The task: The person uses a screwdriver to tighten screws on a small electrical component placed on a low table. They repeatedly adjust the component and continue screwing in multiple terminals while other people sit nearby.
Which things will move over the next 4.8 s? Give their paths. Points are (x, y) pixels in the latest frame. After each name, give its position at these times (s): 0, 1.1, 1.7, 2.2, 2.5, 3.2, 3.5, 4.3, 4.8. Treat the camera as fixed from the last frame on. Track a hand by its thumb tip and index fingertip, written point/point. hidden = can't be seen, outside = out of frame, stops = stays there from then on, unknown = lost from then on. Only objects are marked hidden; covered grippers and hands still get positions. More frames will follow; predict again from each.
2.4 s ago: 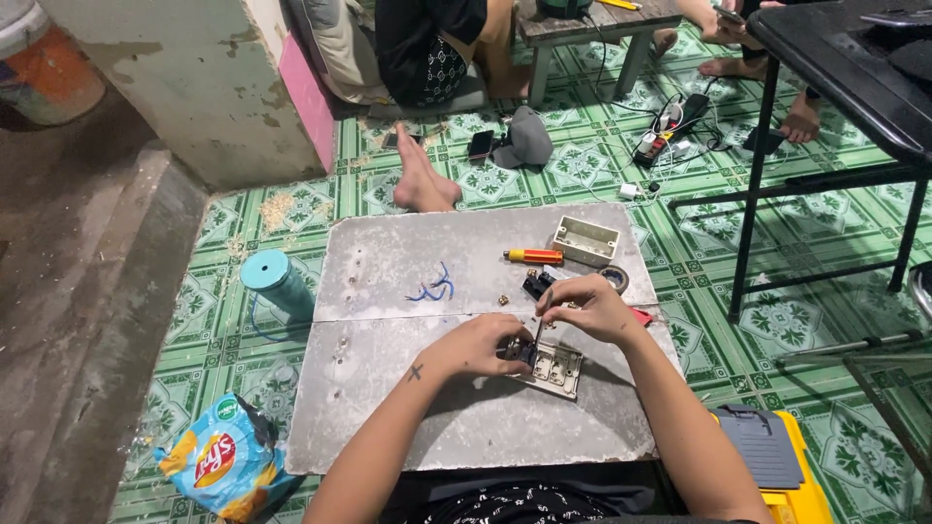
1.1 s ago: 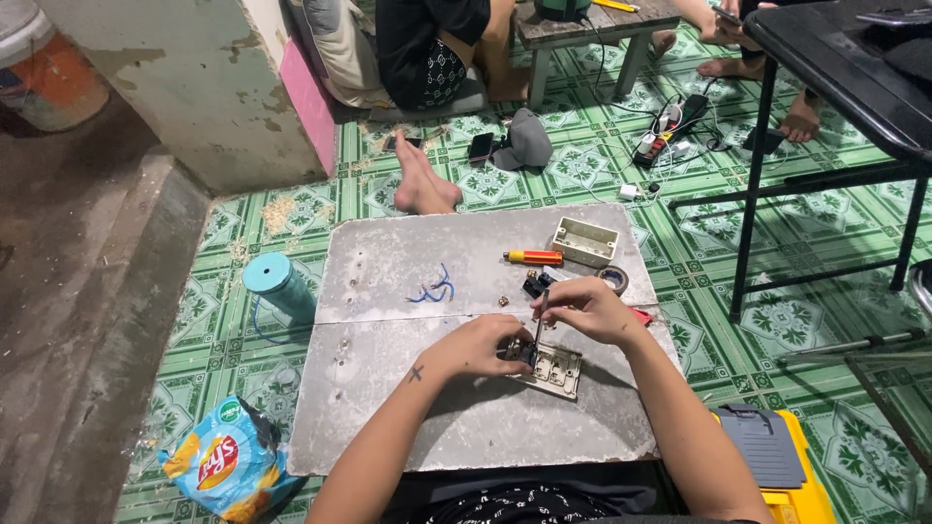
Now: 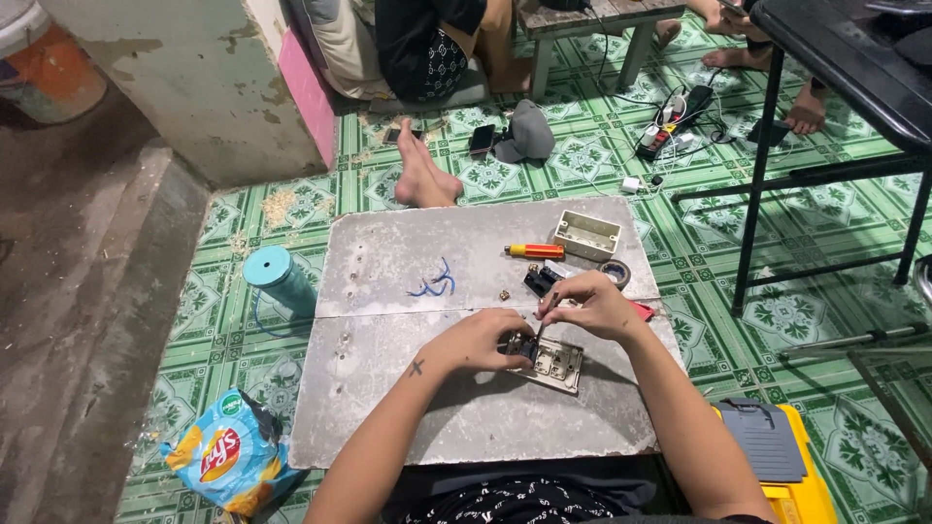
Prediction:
right hand: (542, 322)/(546, 319) (544, 306)/(538, 306) (542, 322)/(545, 317) (547, 302)/(532, 306) (542, 324)/(544, 322) (545, 305)/(532, 304) (541, 323)/(543, 321) (543, 311)/(532, 312) (541, 331)/(545, 323)

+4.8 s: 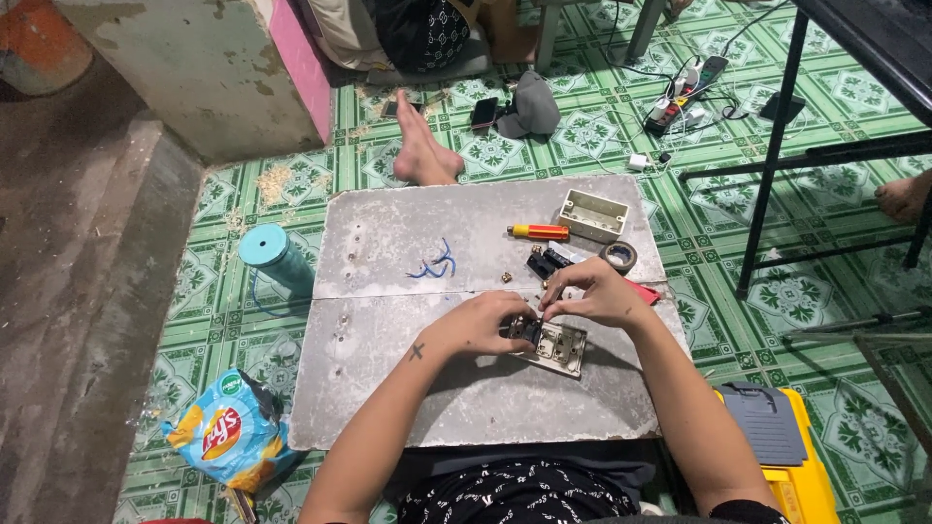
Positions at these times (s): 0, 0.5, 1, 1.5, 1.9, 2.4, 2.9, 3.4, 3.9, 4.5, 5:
thin metal screwdriver: (548, 310) (546, 300) (534, 289) (563, 292) (562, 284) (563, 275) (559, 287) (546, 298) (544, 308) (547, 306) (550, 315)
right hand: (544, 314)/(548, 306) (547, 300)/(539, 299) (543, 309)/(553, 300) (551, 275)/(549, 280) (555, 269)/(547, 278) (566, 263)/(558, 266) (560, 278)/(554, 280) (536, 292)/(534, 293) (539, 305)/(550, 306) (546, 292)/(536, 300) (545, 314)/(555, 311)

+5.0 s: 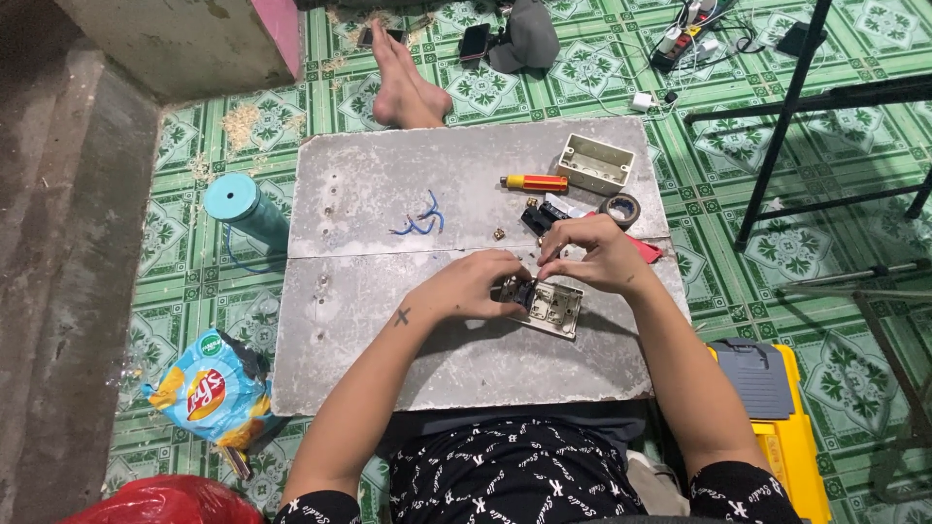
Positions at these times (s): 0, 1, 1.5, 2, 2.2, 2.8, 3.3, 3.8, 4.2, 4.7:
thin metal screwdriver: (542, 272) (543, 272) (541, 256) (542, 260) (543, 251) (542, 263) (543, 256) (549, 245) stops
right hand: (537, 271)/(548, 267) (541, 270)/(547, 264) (545, 248)/(531, 252) (540, 259)/(543, 255) (541, 247)/(530, 241) (537, 260)/(548, 255) (539, 250)/(544, 252) (539, 242)/(548, 242) (542, 232)/(548, 237) (544, 231)/(541, 235)

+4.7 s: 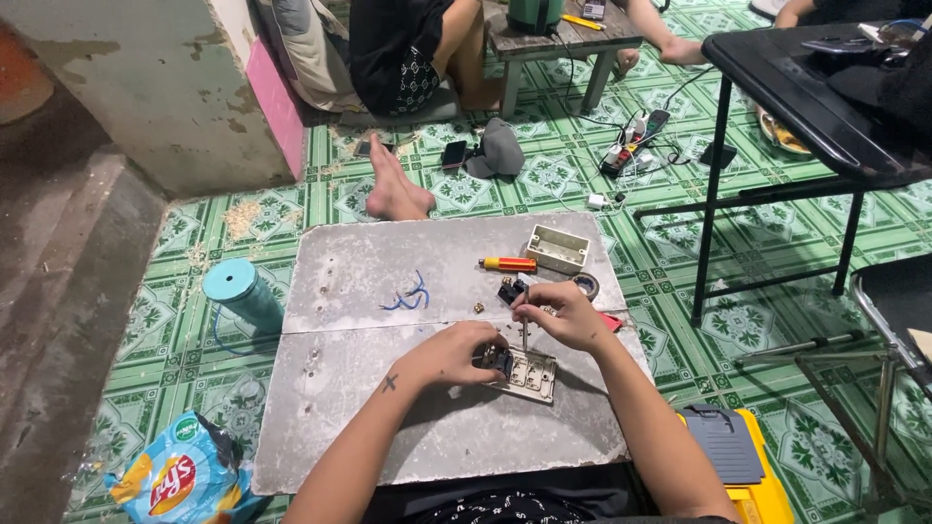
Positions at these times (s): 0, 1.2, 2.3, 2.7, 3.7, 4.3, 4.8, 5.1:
thin metal screwdriver: (526, 322) (523, 324) (517, 335) (515, 341) (515, 330) (514, 336) stops
right hand: (518, 308)/(515, 312) (522, 306)/(517, 312) (513, 318)/(509, 321) (511, 334)/(519, 334) (511, 318)/(513, 327) (508, 325)/(517, 330) (512, 321)/(517, 331) (510, 329)/(520, 333)

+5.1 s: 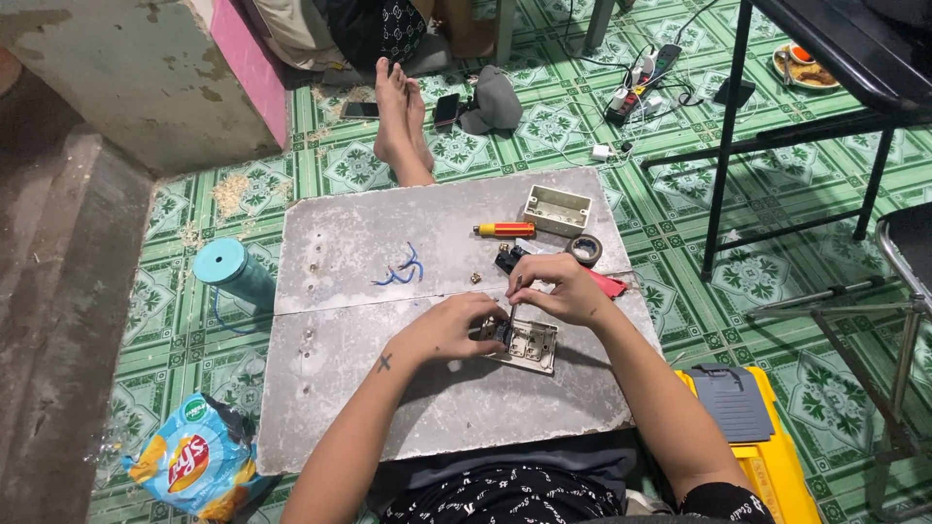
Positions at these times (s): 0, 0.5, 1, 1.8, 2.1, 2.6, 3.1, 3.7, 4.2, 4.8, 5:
right hand: (508, 296)/(519, 300) (509, 290)/(519, 301) (505, 289)/(517, 293) (512, 276)/(509, 291) (507, 286)/(518, 294) (505, 285)/(517, 290) (507, 278)/(513, 293) (504, 282)/(512, 293) (501, 291)/(517, 292) (502, 282)/(508, 284) (500, 283)/(508, 286)

